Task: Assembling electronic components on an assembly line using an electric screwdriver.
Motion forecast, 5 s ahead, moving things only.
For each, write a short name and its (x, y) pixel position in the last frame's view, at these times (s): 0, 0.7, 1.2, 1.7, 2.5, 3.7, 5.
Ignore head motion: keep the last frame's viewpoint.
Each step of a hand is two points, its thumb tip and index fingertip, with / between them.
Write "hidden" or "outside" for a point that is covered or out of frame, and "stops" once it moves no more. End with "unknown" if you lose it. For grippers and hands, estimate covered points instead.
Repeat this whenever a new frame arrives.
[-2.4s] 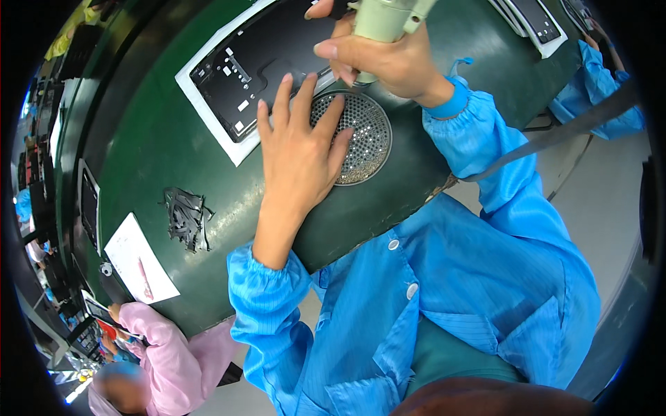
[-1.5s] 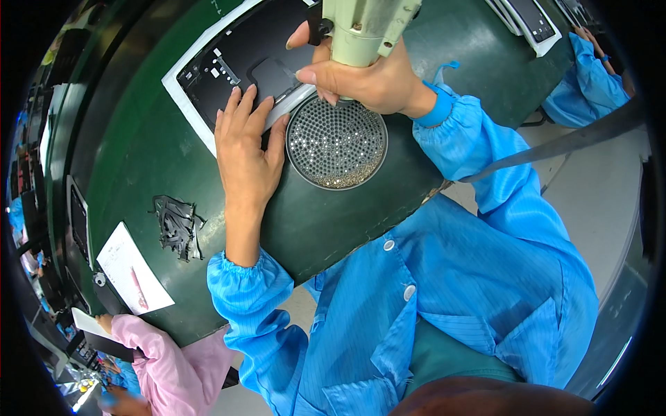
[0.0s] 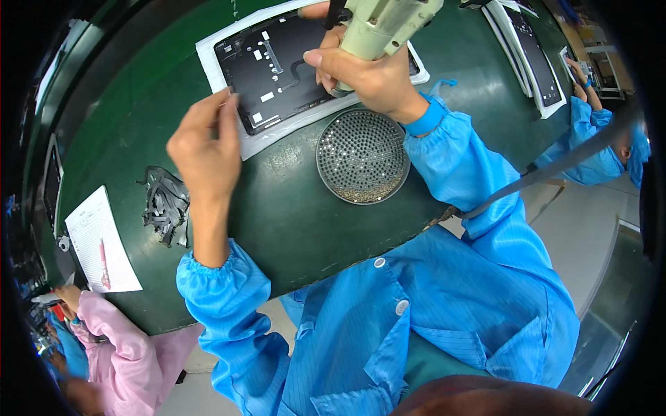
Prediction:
pale green electric screwdriver: (380, 29) (459, 17) (460, 31) (450, 29) (452, 23) stops
black device casing on white foam sheet: (302, 71) (271, 53) (89, 96) stops
black device casing on white foam sheet: hidden outside outside outside outside outside (292, 49)
gray flex ribbon cable: hidden hidden hidden (176, 191) (269, 112) (367, 90) (318, 52)
left hand: (233, 101)/(226, 92) (170, 108)/(172, 129) (123, 145)/(109, 149) (183, 195)/(177, 204) (304, 156)/(295, 159) (253, 51)/(249, 42) (305, 124)/(313, 110)
right hand: (309, 58)/(308, 28) (376, 36)/(380, 5) (402, 59)/(412, 24) (407, 53)/(432, 10) (337, 138)/(327, 121) (382, 109)/(375, 98) (358, 53)/(350, 50)

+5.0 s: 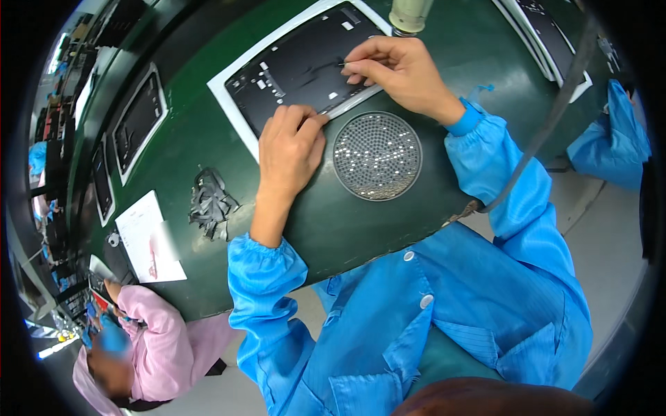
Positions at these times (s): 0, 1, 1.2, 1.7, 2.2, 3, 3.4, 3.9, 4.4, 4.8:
pale green electric screwdriver: (411, 14) (411, 14) (411, 14) (411, 14) (421, 19) (398, 59) (397, 64) (390, 41) stops
black device casing on white foam sheet: (302, 68) (315, 74) stops
gray flex ribbon cable: (318, 71) (304, 80) (307, 81) (310, 78) (308, 79) (306, 85) stops
left hand: (321, 135)/(325, 122) (323, 123)/(330, 113) (323, 123)/(330, 112) (325, 119)/(333, 111) (327, 112)/(335, 105) (334, 121)/(339, 119) (335, 122)/(341, 121) (338, 120)/(348, 111) stops
right hand: (355, 66)/(349, 64) (361, 105)/(348, 106) (362, 102)/(349, 102) (369, 99)/(349, 100) outside (314, 112)/(308, 74) (316, 116)/(308, 80) (320, 59)/(321, 19) (322, 64)/(324, 29) (320, 68)/(323, 34)

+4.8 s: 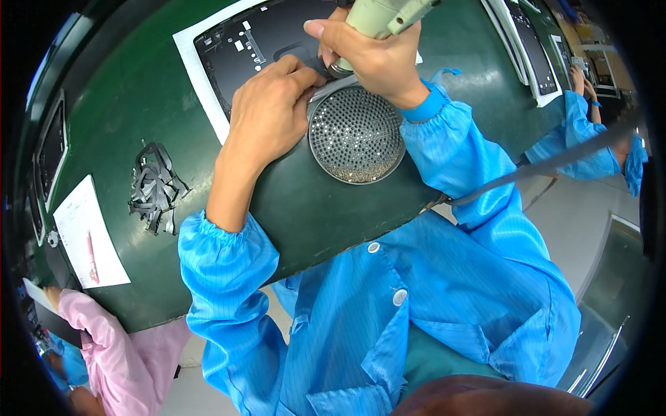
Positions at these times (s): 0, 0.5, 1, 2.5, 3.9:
pale green electric screwdriver: (382, 19) (374, 36) (372, 38) (350, 20) (462, 21)
gray flex ribbon cable: (291, 46) (286, 51) hidden (278, 53) hidden
left hand: (310, 93)/(318, 86) (302, 96)/(309, 92) (299, 96)/(309, 97) (284, 100)/(288, 90) (74, 155)/(69, 153)
right hand: (313, 28)/outside (298, 66)/(298, 20) (295, 67)/(294, 32) (283, 46)/(286, 13) (402, 31)/(415, 18)

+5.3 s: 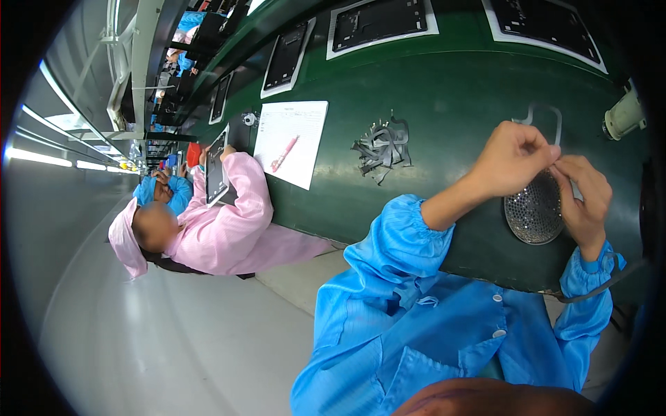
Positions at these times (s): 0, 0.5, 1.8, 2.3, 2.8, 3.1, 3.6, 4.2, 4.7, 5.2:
pale green electric screwdriver: (625, 114) (625, 114) (625, 114) (625, 114) (617, 136) (628, 168) (604, 155) (605, 144) (585, 115) (583, 123)
black device casing on white foam sheet: (541, 27) (536, 23) (519, 102) stops
gray flex ribbon cable: (546, 108) (569, 97) (526, 110) (524, 107) (534, 114) (531, 114) (532, 117) (534, 117) (527, 115) (524, 113)
left hand: (555, 145)/(548, 163) (513, 58)/(510, 47) (512, 143)/(508, 135) (515, 143)/(521, 138) (521, 148)/(532, 146) (518, 152)/(531, 148) (515, 154)/(530, 151) (515, 152)/(530, 150) (517, 153)/(535, 151) (518, 153)/(535, 151)
right hand: (557, 170)/(561, 164) (566, 174)/(578, 172) (535, 138)/(536, 137) (544, 151)/(532, 143) unknown

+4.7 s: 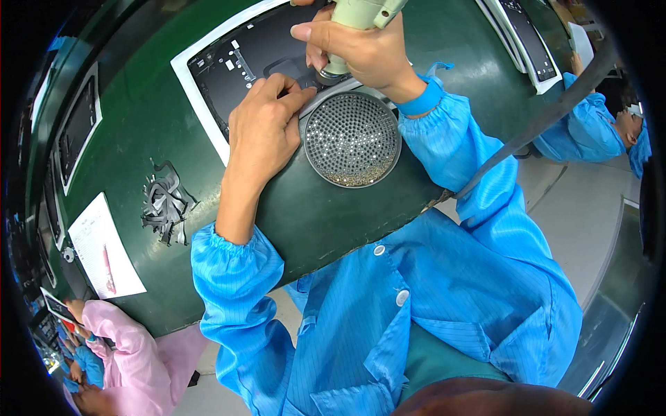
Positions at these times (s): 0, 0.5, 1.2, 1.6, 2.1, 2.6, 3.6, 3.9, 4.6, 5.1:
pale green electric screwdriver: (359, 19) (359, 26) (411, 45) (416, 47) (358, 16) (336, 19) (346, 16) (427, 25) (464, 36) (486, 45)
gray flex ribbon cable: (281, 61) (277, 62) (287, 58) (286, 59) (294, 58) stops
left hand: (294, 108)/(314, 92) (296, 108)/(315, 92) (295, 109)/(311, 94) (298, 107)/(308, 93) (331, 170)/(336, 156) (388, 241)/(389, 231) (363, 238)/(360, 225) (349, 244)/(345, 230) (331, 256)/(327, 245) (221, 140)/(215, 162)
right hand: (297, 34)/(300, 4) (290, 45)/(298, 10) (347, 68)/(345, 35) (348, 72)/(345, 34) (288, 38)/(285, 2) (273, 58)/(268, 23) (279, 53)/(275, 21) (354, 32)/outside (435, 19)/outside (439, 19)/outside

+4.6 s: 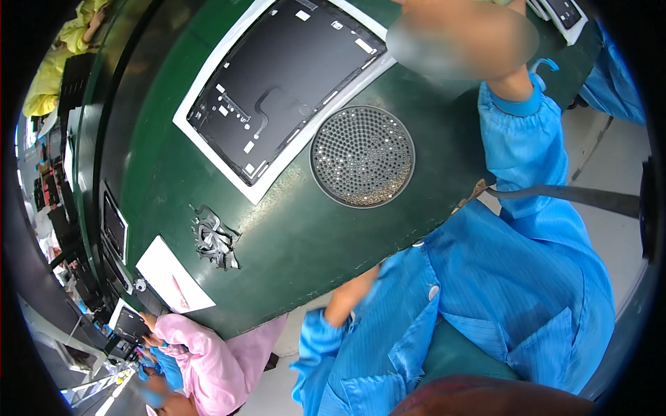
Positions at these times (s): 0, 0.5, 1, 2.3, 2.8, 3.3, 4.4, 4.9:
black device casing on white foam sheet: (281, 85) (282, 87) (143, 104) (132, 151) stops
black device casing on white foam sheet: hidden hidden (214, 1) (214, 1) (214, 1) (214, 1) (262, 63) (270, 72)
gray flex ribbon cable: hidden hidden hidden (200, 225) (159, 246) (286, 64) (273, 58) (272, 77)
left hand: (376, 251)/(372, 239) (247, 165)/(247, 185) (115, 183)/(106, 195) (202, 234)/(206, 236) (180, 257)/(187, 252) (217, 86)/(250, 104) (291, 116)/(285, 112) (298, 113)/(293, 105)

